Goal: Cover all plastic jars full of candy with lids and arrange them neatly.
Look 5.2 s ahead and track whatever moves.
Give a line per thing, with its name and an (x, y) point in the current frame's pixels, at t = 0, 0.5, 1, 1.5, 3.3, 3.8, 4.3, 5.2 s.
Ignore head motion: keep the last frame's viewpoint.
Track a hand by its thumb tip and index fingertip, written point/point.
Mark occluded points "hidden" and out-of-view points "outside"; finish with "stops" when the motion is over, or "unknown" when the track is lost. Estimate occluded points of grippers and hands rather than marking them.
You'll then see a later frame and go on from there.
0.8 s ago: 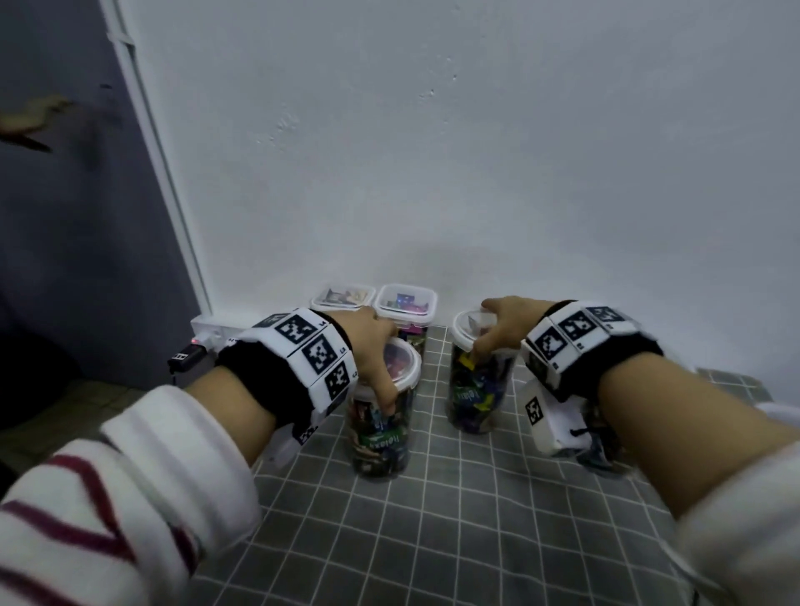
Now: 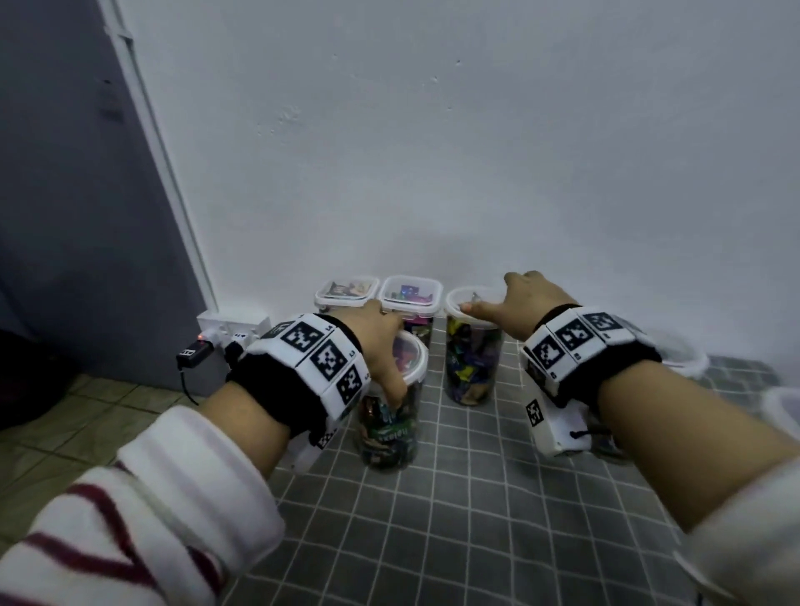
round lidded jar of dark and green candy: (390, 412) (392, 413) (392, 412) (392, 411) (392, 411) (465, 437) (501, 428) (495, 422)
round lidded jar of purple and yellow candy: (472, 350) (486, 325) stops
round lidded jar of brown and red candy: (612, 435) (634, 398) (552, 351) stops
round lidded jar of blue and purple candy: hidden (799, 524) (799, 524) (799, 524) (799, 524) (785, 487) (775, 462) (636, 363)
left hand: (398, 401)/(397, 330) (401, 400)/(396, 336) (402, 396)/(395, 332) (401, 398)/(394, 332) (402, 399)/(397, 328) (493, 427)/(464, 357) (529, 417)/(499, 360) (513, 408)/(494, 343)
right hand: (462, 302)/(508, 286) (644, 375)/(636, 325) (547, 322)/(567, 291) (484, 315)/(495, 268) (582, 304)/(609, 259) unknown

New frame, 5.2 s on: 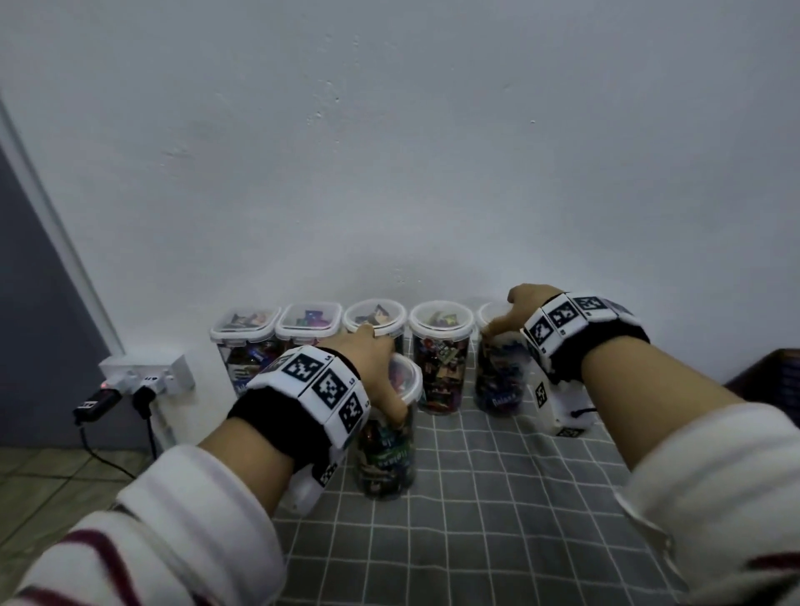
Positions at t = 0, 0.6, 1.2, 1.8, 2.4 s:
round lidded jar of dark and green candy: (386, 435) (416, 464) (531, 493) (600, 381) (584, 373)
round lidded jar of blue and purple candy: (501, 362) (542, 374) stops
round lidded jar of yellow and teal candy: outside outside outside (696, 384) (647, 372)
left hand: (398, 419)/(385, 358) (455, 452)/(415, 397) (572, 474)/(534, 399) (625, 370)/(612, 308) (592, 351)/(604, 305)
right hand: (478, 334)/(511, 320) (692, 384)/(720, 340) outside/(773, 439) (694, 364)/(705, 309) (635, 338)/(654, 312)

